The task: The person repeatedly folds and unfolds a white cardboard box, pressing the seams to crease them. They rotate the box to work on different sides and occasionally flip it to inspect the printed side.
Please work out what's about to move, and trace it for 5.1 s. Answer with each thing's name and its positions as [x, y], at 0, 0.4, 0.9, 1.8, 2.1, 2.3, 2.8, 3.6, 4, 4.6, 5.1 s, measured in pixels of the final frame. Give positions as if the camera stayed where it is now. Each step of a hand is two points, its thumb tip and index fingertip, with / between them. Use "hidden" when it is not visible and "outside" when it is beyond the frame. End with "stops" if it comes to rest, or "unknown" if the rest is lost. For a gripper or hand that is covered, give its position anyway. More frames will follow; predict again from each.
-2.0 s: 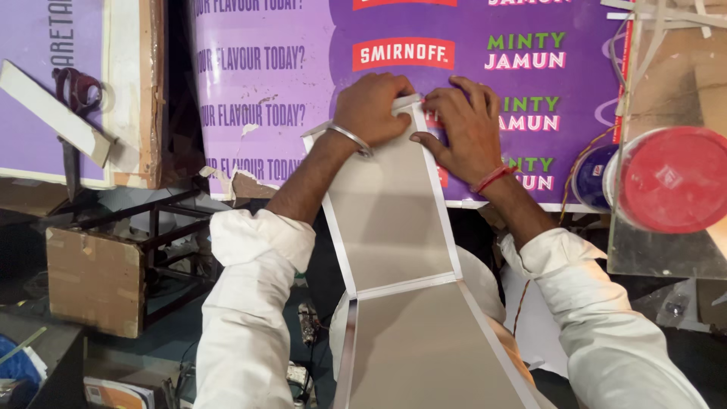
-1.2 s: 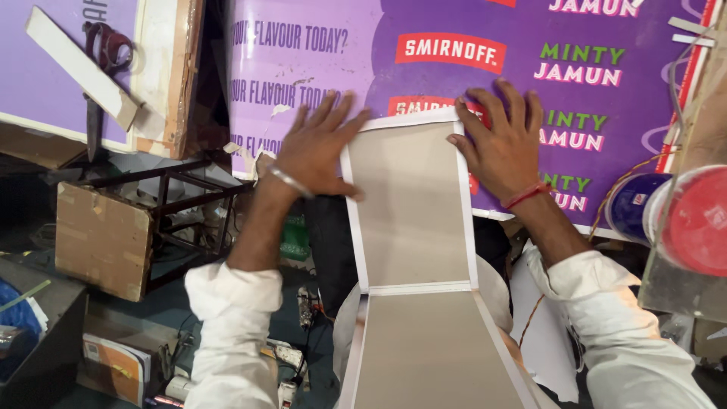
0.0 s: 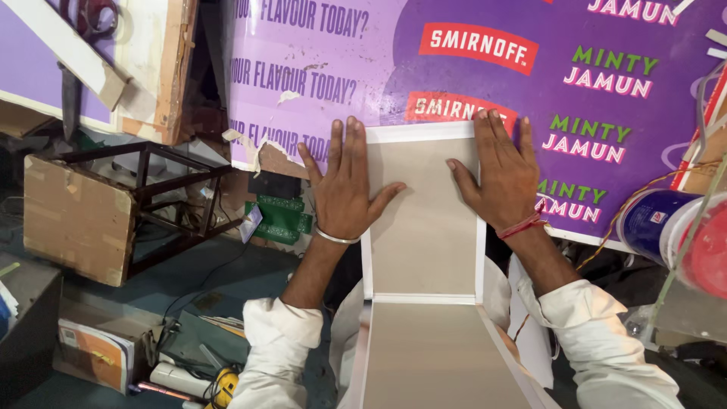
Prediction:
white-edged grey folding cardboard cover: [424, 299] [418, 297] [400, 201] [441, 113] [427, 124] [420, 175] [411, 239] [414, 258] [414, 253] [418, 258] [417, 259]
left hand: [404, 183]/[354, 124] [356, 215]/[334, 195] [347, 236]/[359, 212] [380, 226]/[376, 199] [370, 226]/[369, 214] [361, 270]/[353, 259] [348, 358]/[353, 333] [376, 139]/[357, 75] [377, 143]/[356, 64] [376, 146]/[355, 66] [382, 131]/[358, 66]
right hand: [453, 161]/[482, 117] [447, 161]/[483, 121] [656, 113]/[638, 123] [394, 317]/[390, 269] [448, 279]/[445, 255] [532, 191]/[532, 181] [456, 185]/[460, 150] [490, 162]/[505, 135] [486, 107]/[508, 81] stops

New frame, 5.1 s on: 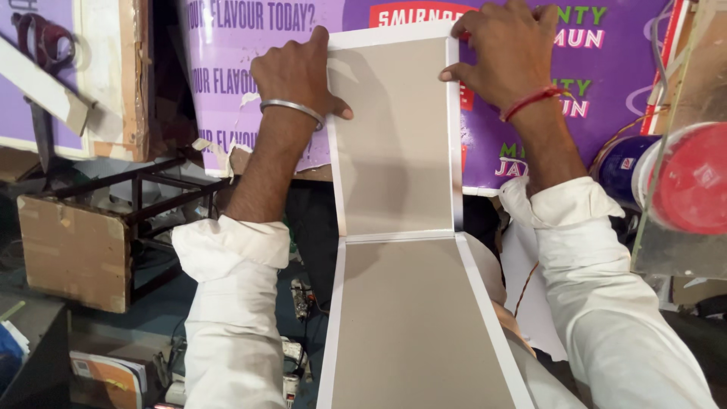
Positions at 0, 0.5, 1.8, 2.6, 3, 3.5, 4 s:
white-edged grey folding cardboard cover: [399, 237] [406, 241] [399, 278] [390, 279] [384, 280] [393, 283] [396, 275]
left hand: [350, 113]/[315, 49] [355, 110]/[326, 45] [364, 161]/[336, 113] [387, 137]/[342, 78] [365, 134]/[311, 89] [356, 138]/[312, 96] [339, 229]/[322, 210]
right hand: [448, 78]/[465, 42] [451, 81]/[468, 37] [448, 134]/[442, 102] [405, 137]/[431, 84] [424, 142]/[456, 88] [426, 125]/[444, 92] [444, 83]/[447, 88]

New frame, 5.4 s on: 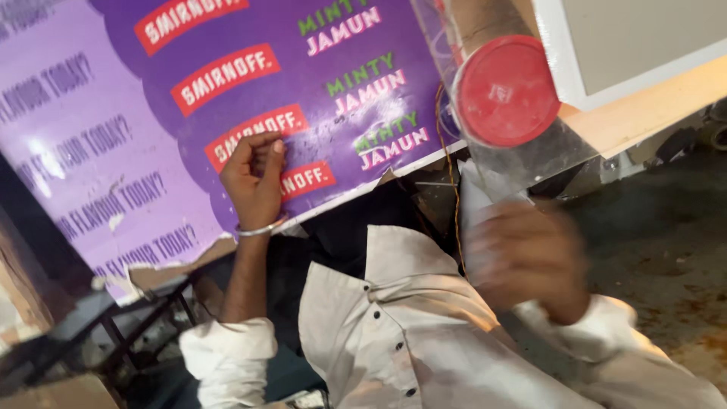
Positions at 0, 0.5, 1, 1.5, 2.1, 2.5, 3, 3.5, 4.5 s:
white-edged grey folding cardboard cover with Walcast print: [647, 45] [623, 37] [487, 97] [277, 181] [235, 187] [243, 189] [249, 202] [240, 205] [243, 193]
left hand: [276, 143]/[275, 137] [282, 160]/[278, 149] [295, 203]/[281, 178] [123, 324]/[102, 310] [145, 193]/[69, 174] [258, 143]/[228, 111] [307, 167]/[248, 125] [300, 167]/[232, 121] [225, 188]/[166, 125]
right hand: [482, 255]/[493, 224] [484, 253]/[503, 148] [396, 286]/[381, 213] [318, 128]/[213, 39] [278, 117]/[246, 87] [279, 119]/[249, 94] [282, 135]/[264, 110] [290, 124]/[290, 70] [264, 160]/[242, 108]

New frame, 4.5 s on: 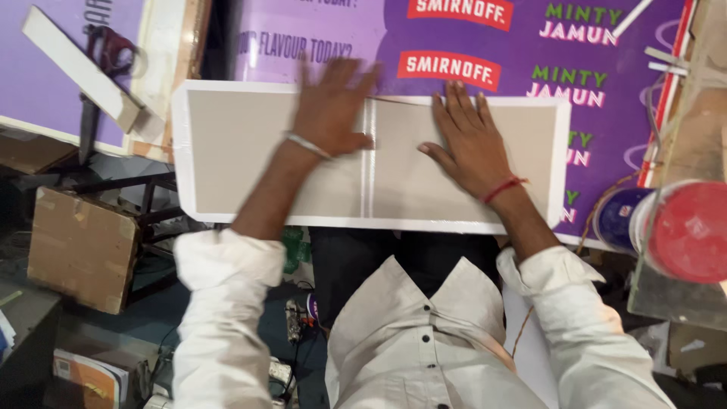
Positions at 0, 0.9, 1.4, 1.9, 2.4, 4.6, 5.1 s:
white-edged grey folding cardboard cover with Walcast print: [369, 157] [391, 160] [392, 157] [400, 159] [394, 166] [293, 181] [358, 130]
left hand: [377, 147]/[378, 68] [317, 161]/[293, 108] [291, 137]/[230, 105] [362, 153]/[330, 102] [449, 147]/[416, 91] [156, 3]/outside [415, 91]/[434, 72]
right hand: [420, 146]/[437, 94] [342, 149]/[341, 99] [344, 145]/[343, 100] [397, 125]/[422, 76] [445, 133]/[468, 86] [318, 349]/[291, 286] [470, 153]/[494, 111]

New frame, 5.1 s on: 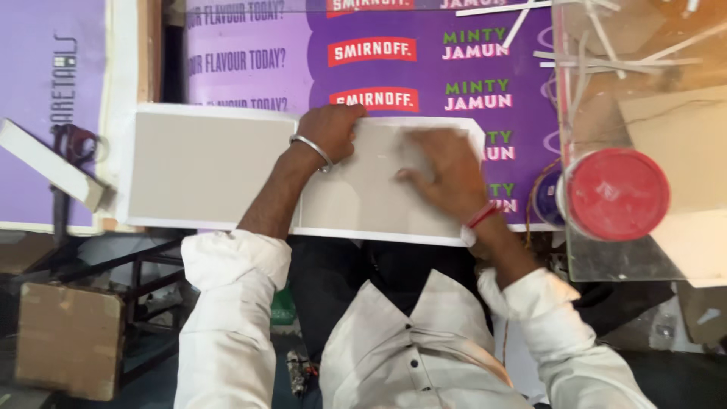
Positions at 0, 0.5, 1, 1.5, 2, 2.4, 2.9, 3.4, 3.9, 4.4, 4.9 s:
white-edged grey folding cardboard cover with Walcast print: [300, 174] [300, 191] [303, 196] [306, 201] [299, 205] [322, 199] [322, 193] [322, 196] [324, 196] [335, 194] [343, 187]
left hand: [348, 131]/[361, 113] [359, 156]/[359, 133] [384, 196]/[359, 146] [388, 193]/[363, 145] [291, 210]/[284, 134] [290, 200]/[264, 163] [290, 195]/[266, 167] [269, 223]/[231, 191] [258, 219]/[213, 197] [295, 192]/[246, 168] [373, 156]/[345, 125]
right hand: [396, 174]/[405, 135] [417, 168]/[427, 132] [411, 175]/[422, 128] [402, 186]/[416, 144] [381, 182]/[370, 149] [348, 150]/[333, 118] [300, 197]/[287, 153] [300, 192]/[288, 152] [300, 192]/[287, 153] [344, 164]/[352, 119] [383, 145]/[399, 105]

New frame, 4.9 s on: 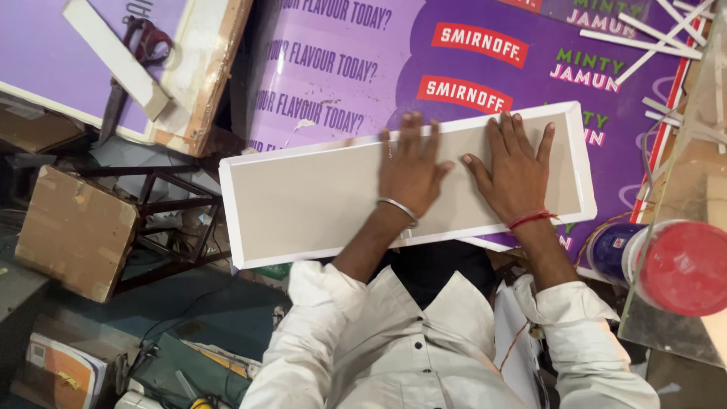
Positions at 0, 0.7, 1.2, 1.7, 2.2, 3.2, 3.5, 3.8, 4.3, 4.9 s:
white-edged grey folding cardboard cover with Walcast print: [407, 185] [395, 196] [410, 242] [419, 351] [419, 337] [424, 336] [425, 345] [422, 351] [421, 265] [428, 272]
left hand: [450, 164]/[432, 123] [307, 246]/[310, 247] [340, 278]/[330, 264] [388, 197]/[349, 159] [389, 197]/[361, 174] [390, 212]/[369, 173] [396, 213]/[373, 180] [393, 214]/[370, 183] [376, 190]/[356, 155] [392, 197]/[382, 168]
right hand: [465, 156]/[494, 121] [360, 256]/[365, 199] [396, 314]/[390, 293] [492, 401]/[475, 376] [468, 215]/[490, 188] [458, 219]/[485, 180] [458, 222]/[486, 186] [456, 224]/[483, 187] [467, 208]/[481, 173] [463, 202]/[466, 186]

